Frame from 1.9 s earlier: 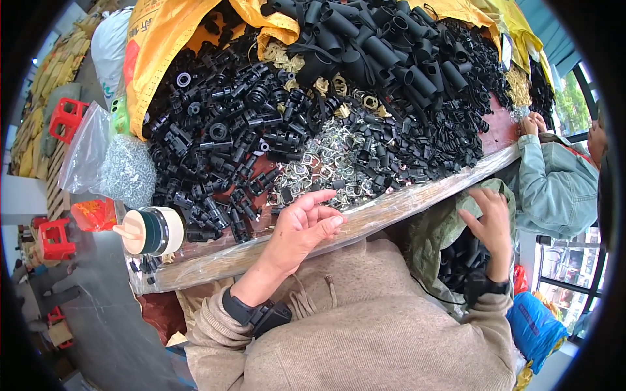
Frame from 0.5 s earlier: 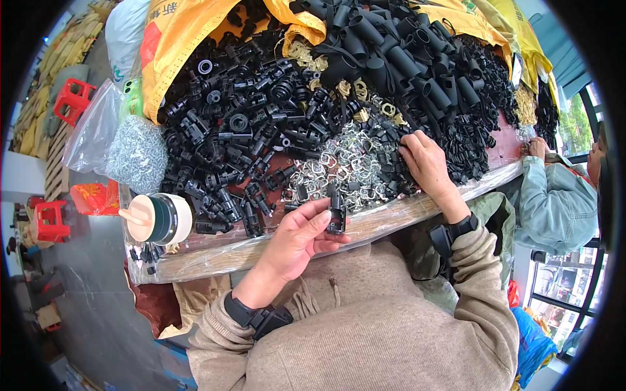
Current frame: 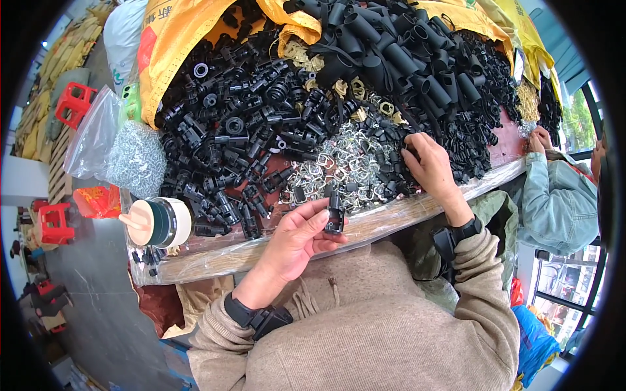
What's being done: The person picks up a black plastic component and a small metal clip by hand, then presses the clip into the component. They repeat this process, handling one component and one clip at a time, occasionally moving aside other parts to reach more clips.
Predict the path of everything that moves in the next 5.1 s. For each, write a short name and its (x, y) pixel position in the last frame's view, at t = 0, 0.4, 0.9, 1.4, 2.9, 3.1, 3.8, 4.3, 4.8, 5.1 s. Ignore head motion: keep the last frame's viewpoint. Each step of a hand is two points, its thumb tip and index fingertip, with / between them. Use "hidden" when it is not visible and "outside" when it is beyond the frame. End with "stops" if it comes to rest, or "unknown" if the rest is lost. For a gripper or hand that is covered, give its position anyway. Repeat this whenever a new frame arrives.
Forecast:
black plastic component: (335, 214) (332, 212) (319, 219) (325, 216) (312, 210) (319, 209) (317, 208) (316, 206) (337, 206) (331, 208)
small silver metal clip: hidden hidden hidden hidden hidden (337, 193) (327, 209) (338, 203) (339, 217) hidden
left hand: (322, 211)/(335, 199) (319, 211)/(332, 198) (305, 217)/(320, 203) (312, 214)/(326, 202) (300, 210)/(314, 194) (306, 209)/(319, 192) unknown
right hand: (408, 150)/(412, 143) (405, 148)/(409, 143) (395, 153)/(398, 147) (402, 152)/(407, 152) (353, 191)/(359, 199) (345, 202)/(353, 209) (331, 213)/(338, 213) (344, 202)/(348, 205) (348, 216)/(351, 211) (343, 225)/(345, 221)

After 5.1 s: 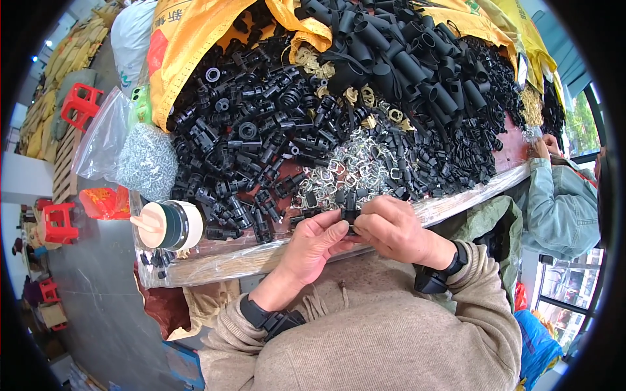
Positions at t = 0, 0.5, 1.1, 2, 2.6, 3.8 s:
black plastic component: (350, 212) (333, 220) (333, 210) (347, 256) (341, 223) (333, 221)
brass-colored ring clip: hidden hidden (374, 136) (349, 252) (340, 230) (334, 231)
small black plastic insert: hidden hidden hidden hidden (404, 178) (382, 184)
left hand: (341, 222)/(351, 212) (325, 232)/(336, 219) (326, 219)/(337, 209) (334, 245)/(354, 245) (334, 231)/(345, 220) (328, 234)/(335, 217)
right hand: (361, 228)/(363, 224) (352, 210)/(358, 192) (379, 140)/(380, 126) (360, 266)/(342, 244) (406, 184)/(406, 171) (383, 190)/(387, 180)

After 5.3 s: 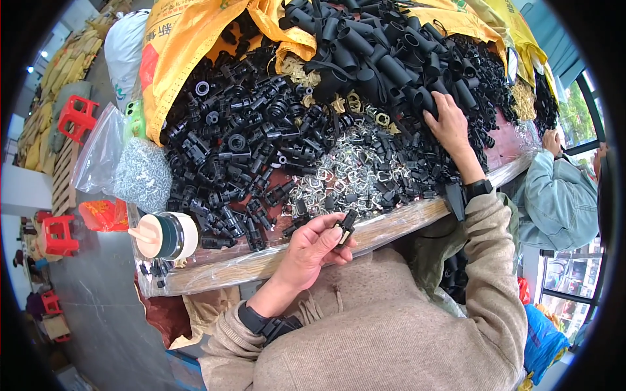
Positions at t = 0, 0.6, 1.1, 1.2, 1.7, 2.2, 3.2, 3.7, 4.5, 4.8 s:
black plastic component: (345, 228) (324, 232) (314, 246) (312, 245) hidden hidden hidden hidden hidden hidden
brass-colored ring clip: (342, 234) (320, 238) (314, 245) (311, 244) hidden hidden hidden hidden hidden hidden
black plastic tube sleeve: (427, 102) (418, 170) (337, 246) (335, 245) (349, 246) (370, 252) hidden hidden hidden hidden
black plastic component: hidden hidden hidden hidden hidden hidden (284, 229) (291, 227) (311, 225) (316, 229)
left hand: (335, 228)/(346, 219) (313, 234)/(324, 226) (317, 249)/(319, 237) (314, 246)/(317, 235) (336, 245)/(337, 228) (344, 254)/(337, 219) (288, 228)/(285, 212) (290, 226)/(291, 220) (331, 228)/(328, 219) (329, 228)/(326, 223)
right hand: (431, 108)/(438, 95) (423, 163)/(410, 156) (334, 261)/(324, 235) (331, 264)/(323, 236) (346, 269)/(327, 231) (370, 281)/(353, 238) (341, 216)/(342, 214) (338, 215)/(338, 209) (338, 218)/(342, 221) (334, 221)/(336, 224)

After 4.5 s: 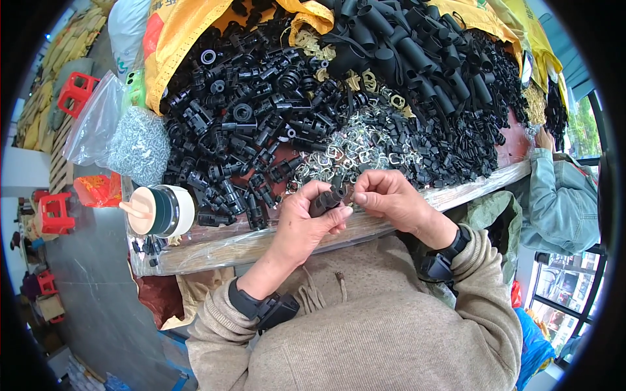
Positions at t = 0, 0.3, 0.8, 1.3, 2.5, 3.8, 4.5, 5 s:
black plastic component: (326, 202) (331, 207) (316, 205) (315, 204) (330, 202) (338, 204) (328, 202) (330, 208)
small silver metal clip: (349, 196) (349, 201) (335, 202) (334, 203) (340, 218) hidden hidden hidden
left hand: (348, 207)/(344, 197) (345, 208)/(342, 201) (335, 207)/(329, 208) (337, 209)/(335, 207) (322, 207)/(329, 184) (334, 216)/(341, 201) (317, 207)/(334, 197) (317, 212)/(333, 201)
right hand: (357, 197)/(359, 200) (353, 199)/(354, 203) (343, 201)/(341, 206) (347, 207)/(344, 209) (345, 221)/(349, 219) (345, 224)/(346, 219) (357, 199)/(357, 193) (346, 242)/(339, 222)

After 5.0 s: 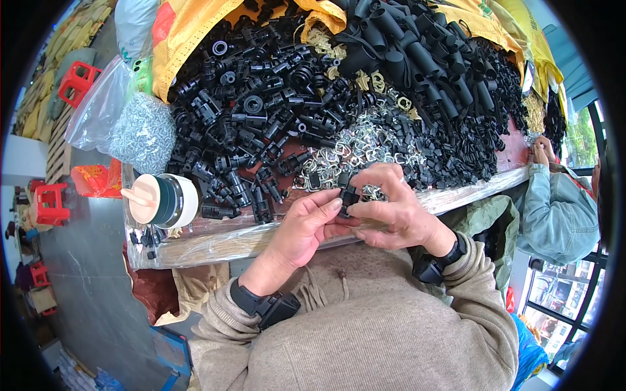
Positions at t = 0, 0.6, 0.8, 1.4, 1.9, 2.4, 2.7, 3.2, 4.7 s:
right hand: (363, 233)/(358, 212) (362, 234)/(354, 208) (361, 234)/(352, 208) (364, 230)/(361, 196) (362, 236)/(357, 206) (355, 237)/(347, 209) (351, 234)/(345, 205) (359, 233)/(350, 206) (374, 181)/(375, 175)

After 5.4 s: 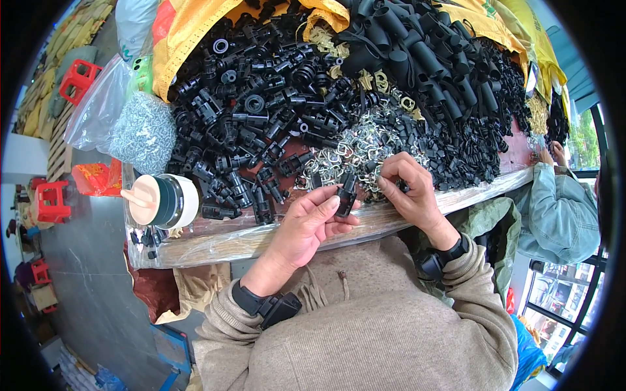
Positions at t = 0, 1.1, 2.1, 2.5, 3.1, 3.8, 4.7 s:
small silver metal clip: (377, 182) (374, 189) (361, 186) (354, 196) (357, 192) (353, 200) hidden
right hand: (382, 180)/(388, 177) (377, 192)/(383, 192) (371, 184)/(370, 187) (365, 194)/(366, 197) (367, 197)/(366, 199) (361, 199)/(366, 202) (357, 212)/(364, 208)

